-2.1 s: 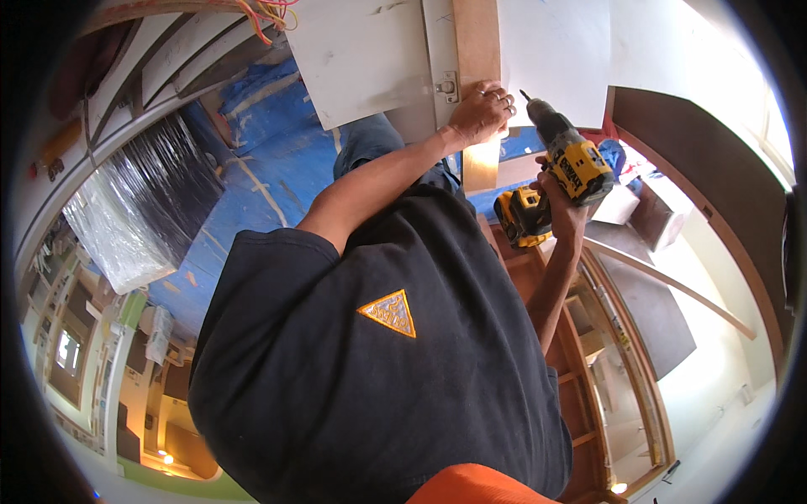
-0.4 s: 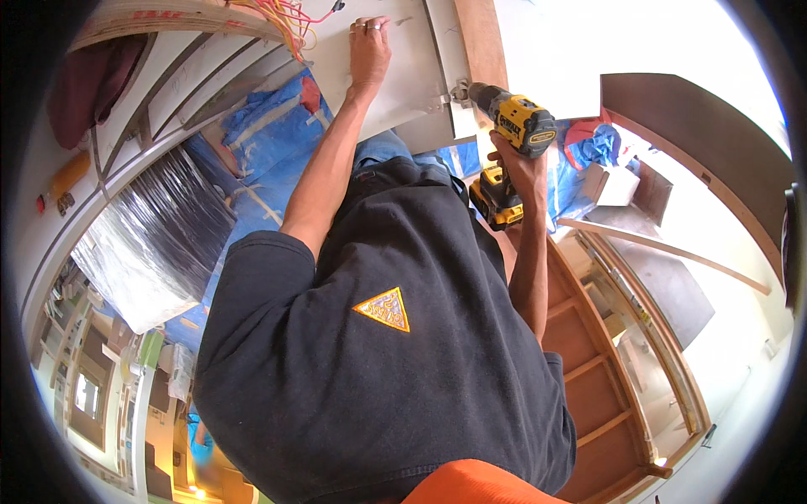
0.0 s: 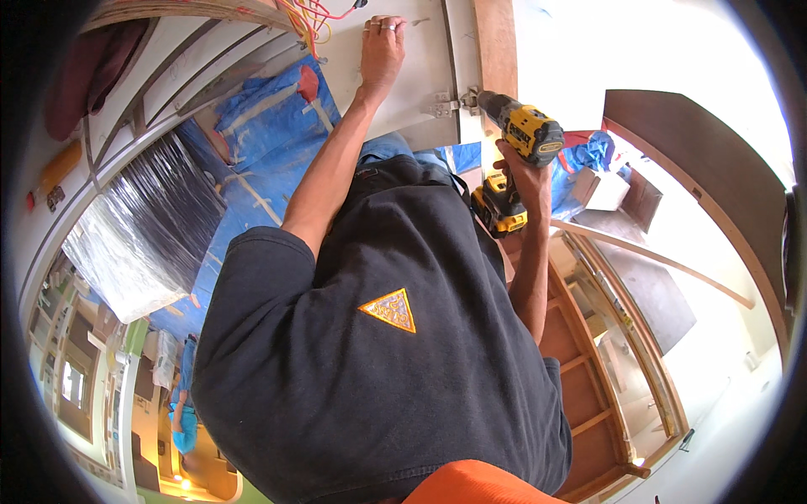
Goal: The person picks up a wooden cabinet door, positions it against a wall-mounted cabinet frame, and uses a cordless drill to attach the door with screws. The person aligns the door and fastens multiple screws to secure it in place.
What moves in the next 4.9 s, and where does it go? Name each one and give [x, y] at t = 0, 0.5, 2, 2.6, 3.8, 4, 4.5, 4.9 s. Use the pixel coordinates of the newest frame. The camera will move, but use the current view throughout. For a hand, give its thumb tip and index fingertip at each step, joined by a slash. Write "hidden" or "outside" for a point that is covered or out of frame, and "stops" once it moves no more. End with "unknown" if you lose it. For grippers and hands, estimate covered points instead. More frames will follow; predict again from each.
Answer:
yellow and black cordless drill: [527, 131] [525, 116] [523, 203] [510, 200] [517, 184] [519, 184] [515, 176] [519, 168]
left hand: [405, 25]/[402, 21] [402, 24]/[395, 21] [466, 115]/[472, 126] [470, 117]/[479, 129] [446, 110]/[450, 96] [453, 111]/[456, 94] [448, 112]/[460, 104] [441, 113]/[456, 110]
right hand: [504, 146]/[508, 142] [501, 138]/[505, 137] [497, 217]/[516, 200] [491, 215]/[514, 193] [496, 199]/[517, 177] [496, 199]/[517, 176] [496, 193]/[515, 174] [501, 187]/[515, 170]

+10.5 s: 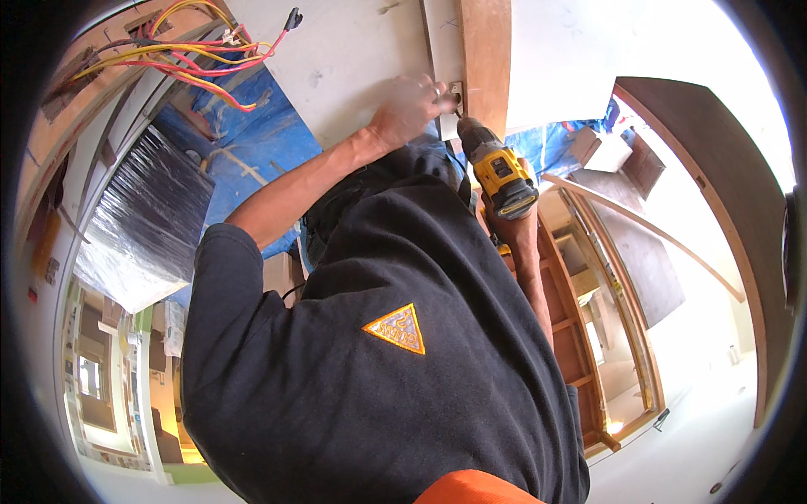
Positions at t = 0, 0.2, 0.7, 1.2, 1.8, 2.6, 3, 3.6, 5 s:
yellow and black cordless drill: [501, 174] [499, 173] [487, 181] [520, 160] [522, 147] [518, 146] [517, 144] [509, 138] [570, 185]
left hand: [433, 111]/[445, 107] [431, 111]/[445, 107] [432, 110]/[444, 107] [435, 108]/[446, 103] [444, 108]/[450, 105] [428, 114]/[451, 102] [431, 113]/[452, 104] [431, 110]/[450, 101] [493, 109]/[497, 101]
right hand: [485, 186]/[503, 170] [485, 188]/[504, 168] [484, 186]/[503, 164] [497, 185]/[508, 166] [498, 176]/[513, 155] [497, 173]/[512, 146] [498, 172]/[512, 146] [495, 160]/[512, 136] [549, 194]/[555, 181]

